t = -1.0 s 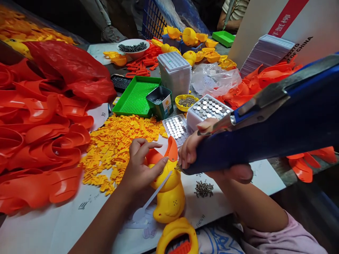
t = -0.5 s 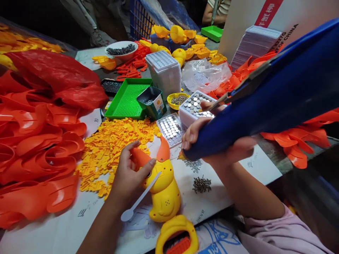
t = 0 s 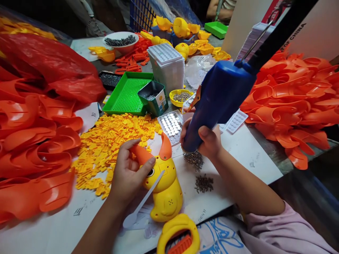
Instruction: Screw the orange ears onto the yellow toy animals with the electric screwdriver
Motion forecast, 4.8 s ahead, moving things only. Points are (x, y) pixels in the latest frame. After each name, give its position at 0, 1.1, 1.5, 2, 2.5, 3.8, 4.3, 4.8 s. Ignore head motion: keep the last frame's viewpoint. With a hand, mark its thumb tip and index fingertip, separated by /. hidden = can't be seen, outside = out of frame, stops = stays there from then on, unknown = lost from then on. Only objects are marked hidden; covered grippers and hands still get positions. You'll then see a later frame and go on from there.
blue electric screwdriver: (220, 99) (238, 109) (237, 105) (243, 107) (244, 109) (221, 122) (228, 121) (254, 97)
yellow toy animal with orange ears: (167, 195) (171, 200) (171, 200) (170, 201) (170, 201) (159, 185) (154, 187) (147, 190)
left hand: (155, 156)/(140, 142) (154, 159)/(149, 145) (155, 159)/(153, 148) (156, 159)/(153, 149) (156, 159)/(154, 149) (138, 150)/(130, 142) unknown
right hand: (198, 129)/(190, 134) (258, 105)/(195, 128) (248, 106)/(195, 106) (252, 117)/(195, 96) (256, 125)/(193, 96) (239, 119)/(212, 122) (256, 117)/(214, 105) (245, 115)/(207, 120)

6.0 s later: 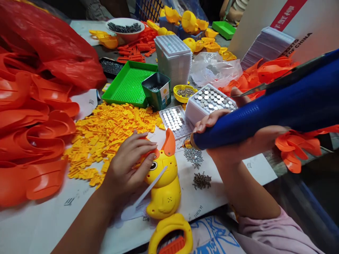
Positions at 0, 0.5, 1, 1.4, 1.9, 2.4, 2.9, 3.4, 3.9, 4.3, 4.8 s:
blue electric screwdriver: (270, 113) (270, 125) (265, 132) (279, 129) (278, 128) (285, 122) (278, 116) (277, 115) (286, 113) (283, 111) hidden
left hand: (151, 157)/(157, 151) (158, 163)/(163, 157) (157, 164)/(164, 164) (158, 163)/(164, 164) (160, 161)/(164, 162) (157, 161)/(162, 155) (150, 149)/(159, 144) (155, 149)/(163, 146) (155, 149)/(160, 146) (155, 149)/(160, 146) (159, 150)/(164, 147)

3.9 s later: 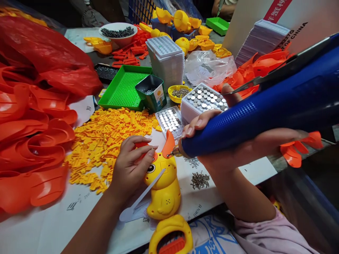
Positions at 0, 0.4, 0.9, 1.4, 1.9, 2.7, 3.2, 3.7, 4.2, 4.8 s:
blue electric screwdriver: (262, 113) (260, 111) hidden (244, 79) hidden hidden outside outside hidden (256, 127)
yellow toy animal with orange ears: (165, 194) (165, 194) (167, 194) (167, 193) (169, 192) (168, 193) (166, 190) (156, 206) (158, 198) (160, 201)
left hand: (151, 152)/(156, 148) (151, 152)/(156, 149) (155, 152)/(160, 150) (155, 152)/(160, 148) (155, 160)/(155, 160) (156, 164)/(156, 151) (163, 161)/(157, 152) (115, 168)/(130, 142) (143, 149)/(127, 132) (150, 150)/(135, 135)

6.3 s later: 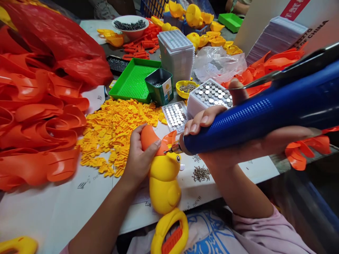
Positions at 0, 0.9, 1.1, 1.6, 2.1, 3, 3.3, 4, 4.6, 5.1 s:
blue electric screwdriver: (262, 115) (238, 124) (242, 120) (255, 86) (247, 98) (249, 111) (238, 135) (241, 128) (240, 113) (223, 114)
yellow toy animal with orange ears: (164, 188) (165, 190) (164, 189) (160, 180) (162, 178) (163, 178) (163, 178) (165, 178) (167, 179) (167, 180)
left hand: (158, 140)/(146, 126) (157, 140)/(145, 128) (157, 140)/(145, 128) (146, 138)/(136, 122) (148, 139)/(141, 123) (161, 153)/(162, 149) (170, 159)/(168, 159) (170, 158)/(163, 143) (173, 160)/(164, 140) (176, 161)/(164, 139)

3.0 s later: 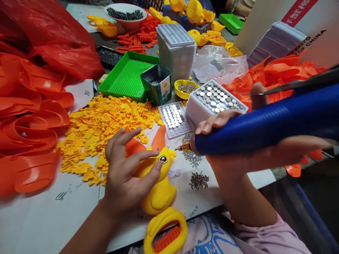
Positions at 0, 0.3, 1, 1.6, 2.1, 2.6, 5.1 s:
blue electric screwdriver: (270, 123) (262, 157) (264, 147) (260, 127) hidden hidden (304, 150)
left hand: (156, 160)/(157, 155) (166, 167)/(165, 166) (166, 165)/(159, 148) (170, 167)/(160, 145) (173, 167)/(161, 144) (174, 166)/(162, 146) unknown

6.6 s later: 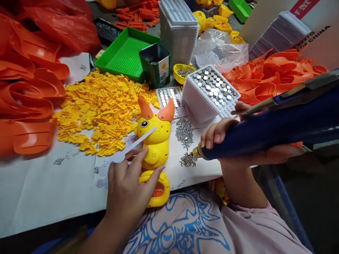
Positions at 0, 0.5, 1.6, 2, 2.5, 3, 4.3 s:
blue electric screwdriver: (275, 127) (296, 142) (320, 142) (320, 140) (319, 136) hidden (255, 70)
yellow toy animal with orange ears: (154, 148) (156, 145) (156, 145) (156, 145) (156, 145) (154, 147) (163, 154)
left hand: (157, 166)/(147, 149) (185, 177)/(190, 166) (192, 163)/(189, 170) (193, 163)/(191, 168) (196, 166)/(193, 167) (158, 117)/(153, 104) (161, 126)/(148, 128)

